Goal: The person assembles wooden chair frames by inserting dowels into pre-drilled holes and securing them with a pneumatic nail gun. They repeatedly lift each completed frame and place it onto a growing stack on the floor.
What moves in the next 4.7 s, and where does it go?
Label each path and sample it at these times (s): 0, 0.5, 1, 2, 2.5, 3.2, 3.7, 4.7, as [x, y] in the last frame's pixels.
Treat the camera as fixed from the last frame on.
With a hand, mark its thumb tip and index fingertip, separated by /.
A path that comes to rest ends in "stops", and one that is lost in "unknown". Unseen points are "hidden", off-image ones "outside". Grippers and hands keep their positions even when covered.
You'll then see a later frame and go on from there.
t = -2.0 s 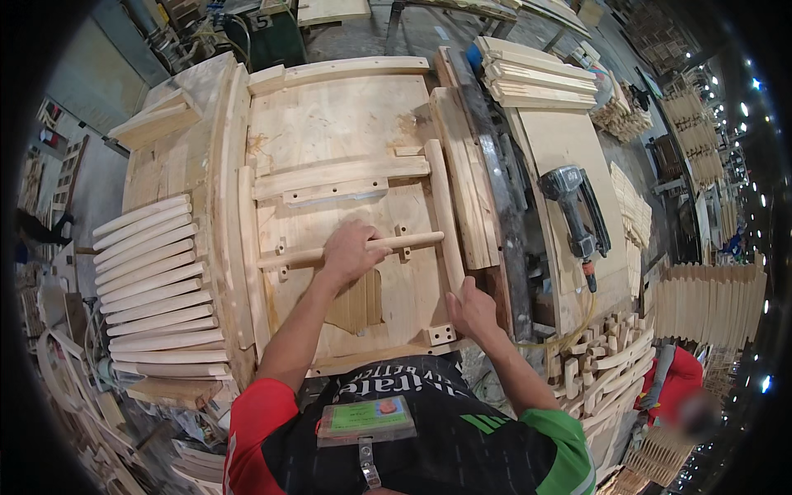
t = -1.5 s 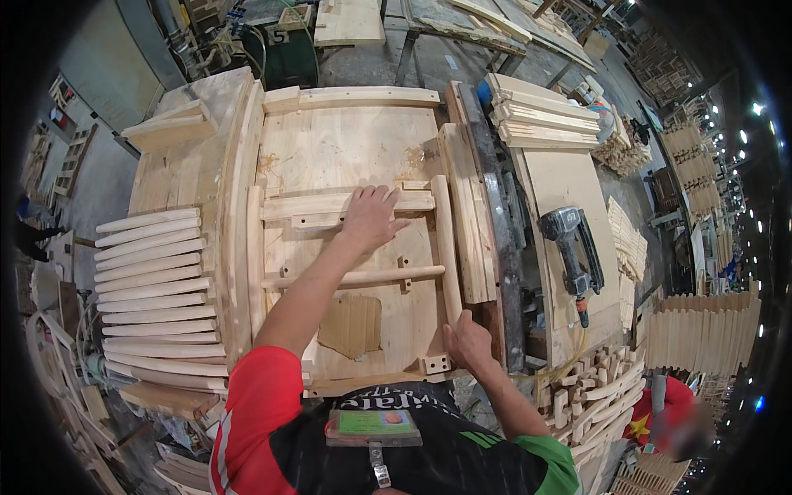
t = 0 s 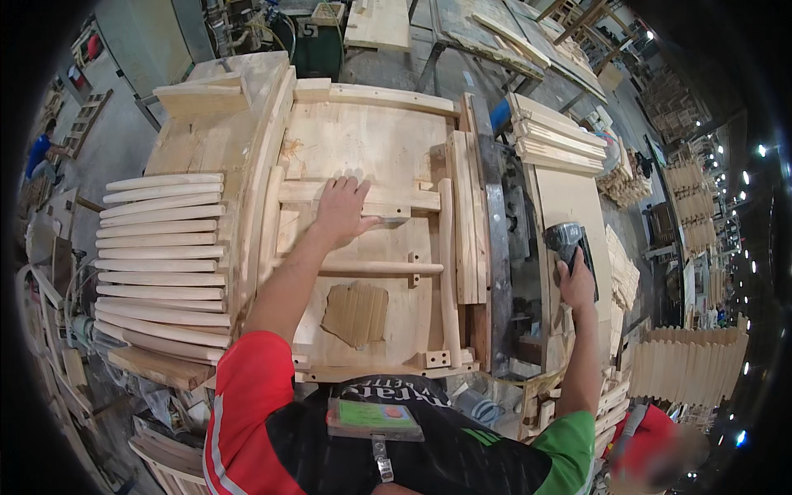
pneumatic nail gun: [570, 254] [443, 308] [437, 305] [305, 275] [317, 288] hidden hidden hidden
assembled wooden chair frame: [359, 247] [359, 247] [359, 247] [359, 247] [359, 247] [364, 234] [351, 233] [320, 270]
left hand: [378, 220]/[364, 185] [414, 297]/[428, 306] [397, 293]/[412, 300] [289, 313]/[304, 301] [293, 318]/[301, 306] [307, 321]/[288, 299] [292, 300]/[280, 281] [251, 446]/[222, 421]
right hand: [559, 260]/[576, 245] [444, 342]/[457, 305] [424, 327]/[444, 310] [332, 314]/[311, 280] [343, 319]/[323, 283] [556, 263]/[576, 249] [447, 298]/[464, 282] [506, 331]/[519, 285]

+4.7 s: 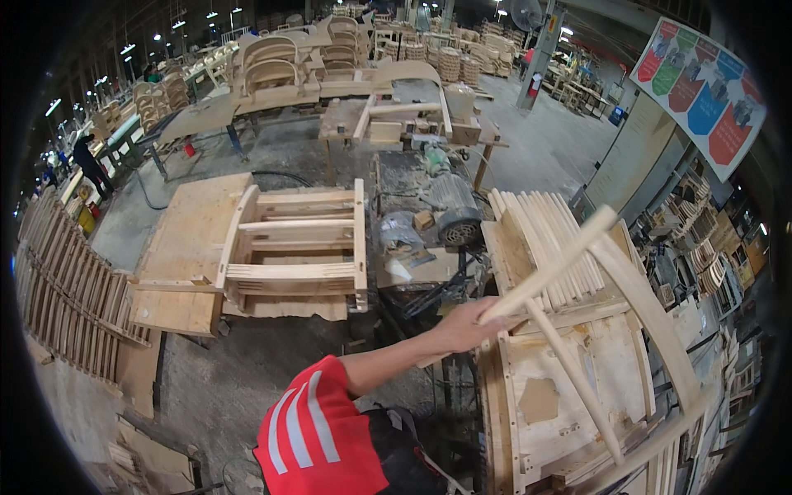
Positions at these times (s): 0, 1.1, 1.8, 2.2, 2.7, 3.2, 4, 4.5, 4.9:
assembled wooden chair frame: [600, 359] [268, 200] [284, 213] [286, 208] [408, 243] stops
curved wooden side rail with holes: hidden hidden hidden hidden hidden hidden hidden [600, 432] [568, 346]
left hand: [503, 323]/[506, 302] [203, 205]/[233, 211] [238, 253]/[238, 246] [232, 256]/[233, 251] [317, 225]/[318, 211] [482, 433]/[497, 429] outside [539, 443]/[559, 429] [522, 360]/[528, 344]
right hand: [602, 471]/[619, 469] [383, 264]/[391, 258] [368, 264]/[378, 252] [366, 264]/[375, 258] [397, 353]/[404, 351] outside unknown

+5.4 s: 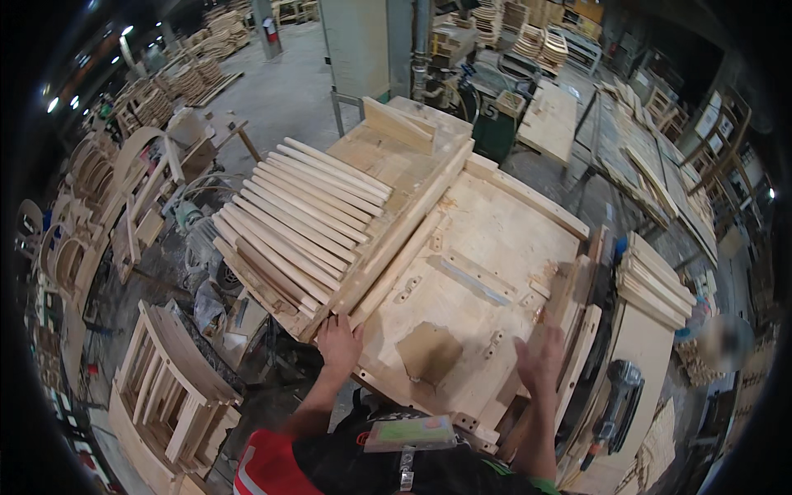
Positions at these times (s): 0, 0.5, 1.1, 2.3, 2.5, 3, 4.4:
curved wooden side rail with holes: [396, 269] [388, 277] [388, 275] [377, 272] [383, 270] stops
round wooden dowel: hidden [324, 172] [440, 236] [454, 320] stops
left hand: [360, 326]/[345, 320] [355, 330]/[348, 322] [353, 334]/[342, 323] [341, 330]/[326, 320] [343, 333]/[332, 320] [447, 339]/[445, 329] [444, 277]/[431, 289]
right hand: [516, 342]/[545, 315] [360, 185]/[369, 178] [474, 291]/[473, 280] [452, 323]/[458, 306] [568, 286]/[584, 274] [650, 279]/[658, 271] [504, 284]/[510, 261]

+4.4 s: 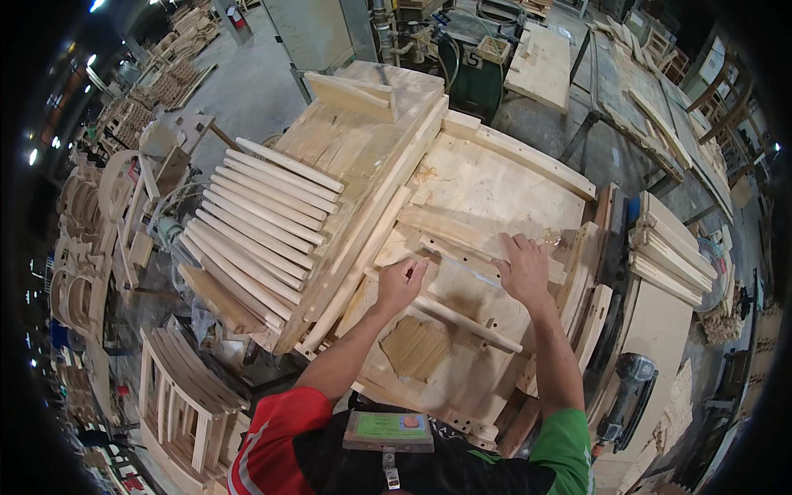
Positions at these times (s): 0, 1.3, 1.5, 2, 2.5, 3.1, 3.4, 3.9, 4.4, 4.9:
curved wooden side rail with holes: [587, 340] [562, 372] [553, 363] [526, 344] [525, 347] [526, 344] [525, 346] [524, 346] [517, 347] [514, 346]
left hand: [425, 262]/[413, 275] [477, 334]/[474, 319] [478, 336]/[475, 320] [478, 336]/[473, 320] [478, 337]/[473, 323] [519, 284]/[523, 260] [520, 286]/[525, 261] [520, 285]/[526, 260] [515, 288]/[519, 252] [486, 280]/[487, 238]
right hand: [496, 263]/[502, 237] [529, 423]/[539, 418] [517, 406]/[517, 411] [496, 392]/[506, 400] [491, 394]/[502, 402] [488, 395]/[501, 402] [488, 396]/[501, 403] [490, 394]/[502, 402] [501, 400]/[512, 403] [603, 412]/[626, 408]

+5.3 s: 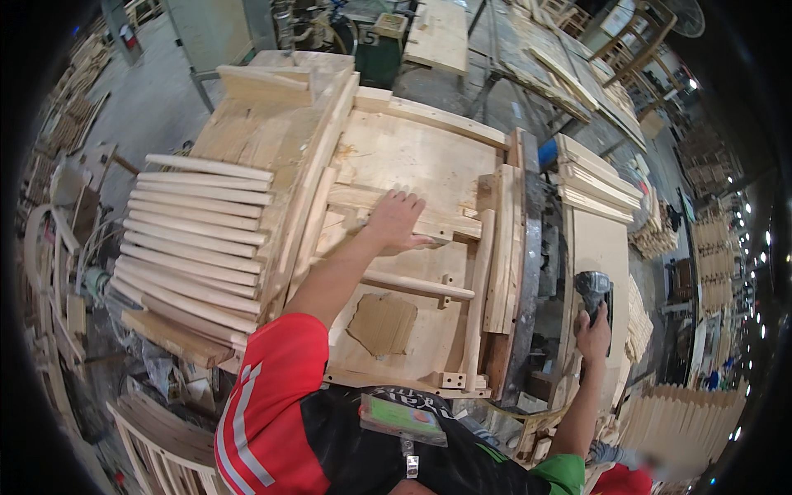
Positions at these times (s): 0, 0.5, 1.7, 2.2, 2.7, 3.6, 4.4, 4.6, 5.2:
pneumatic nail gun: [594, 301] [540, 323] [440, 335] [353, 283] [353, 283] [599, 290] stops
curved wooden side rail with holes: [308, 247] [308, 247] [308, 247] [308, 247] [308, 247] [308, 249] [310, 267] [333, 245] [135, 427]
curved wooden side rail with holes: [478, 297] [478, 297] [478, 297] [478, 297] [478, 297] [478, 297] [487, 287] [535, 294] [470, 363]
round wooden dowel: [394, 281] [394, 281] [394, 281] [394, 281] [394, 281] [394, 281] [399, 262] [438, 256] [267, 408]
flat curved wooden slat: [403, 210] [400, 207] [400, 207] [400, 207] [400, 207] [400, 207] [410, 194] [451, 169] [159, 231]
left hand: [431, 240]/[420, 200] [453, 276]/[431, 250] [404, 330]/[416, 339] [324, 305]/[338, 301] [323, 300]/[336, 296] [327, 323]/[313, 299] [323, 283]/[322, 274] [338, 297]/[329, 256] [155, 486]/[156, 459]
right hand: [583, 311]/[603, 299] [530, 340]/[554, 313] [436, 372]/[444, 337] [374, 321]/[348, 287] [370, 316]/[350, 286] [589, 306]/[606, 301] [474, 329]/[483, 314] [499, 328]/[528, 303] [463, 386]/[456, 339]

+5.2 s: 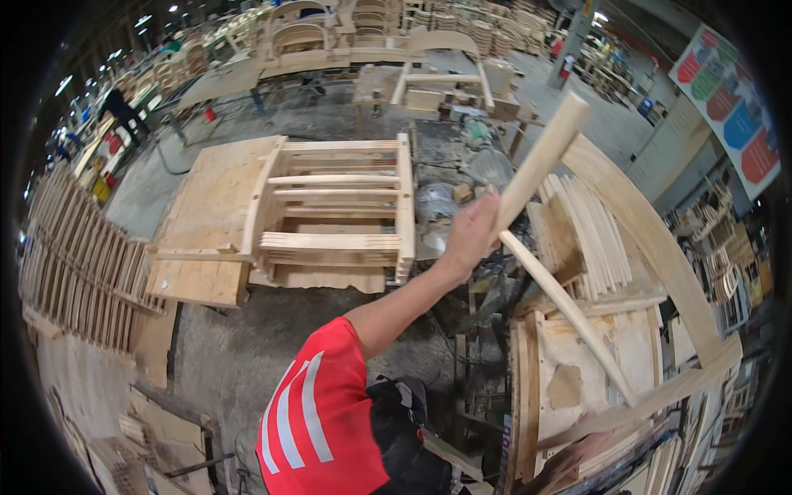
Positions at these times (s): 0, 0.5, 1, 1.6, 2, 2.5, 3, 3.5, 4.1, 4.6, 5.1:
curved wooden side rail with holes: [517, 192] [290, 187] [269, 203] [277, 203] [248, 200] hidden hidden hidden hidden hidden hidden
curved wooden side rail with holes: [643, 406] [509, 230] [421, 186] [427, 189] [412, 198] [403, 210] stops
round wooden dowel: [572, 316] [394, 184] [334, 179] [339, 180] [333, 178] hidden hidden hidden hidden hidden hidden
flat curved wooden slat: [656, 241] [382, 285] [344, 247] [347, 252] [326, 245] hidden hidden hidden hidden hidden hidden
curved wooden side rail with holes: hidden hidden hidden hidden hidden hidden outside outside outside [623, 362] [603, 321]
curved wooden side rail with holes: hidden hidden hidden hidden hidden hidden outside outside outside [610, 471] [613, 457]
left hand: [495, 194]/[507, 206] [297, 156]/[309, 132] [269, 177]/[270, 159] [276, 173]/[275, 162] [258, 175]/[263, 160] [324, 129]/[322, 119] [553, 394]/[563, 385] outside outside [575, 361]/[574, 351] [554, 335]/[558, 319]
right hand: [601, 432]/[611, 418] [506, 216]/[507, 194] [409, 175]/[415, 161] [413, 179]/[417, 167] [392, 177]/[405, 166] [453, 323]/[454, 316] outside outside outside [564, 488]/[565, 494] [577, 477]/[590, 482]

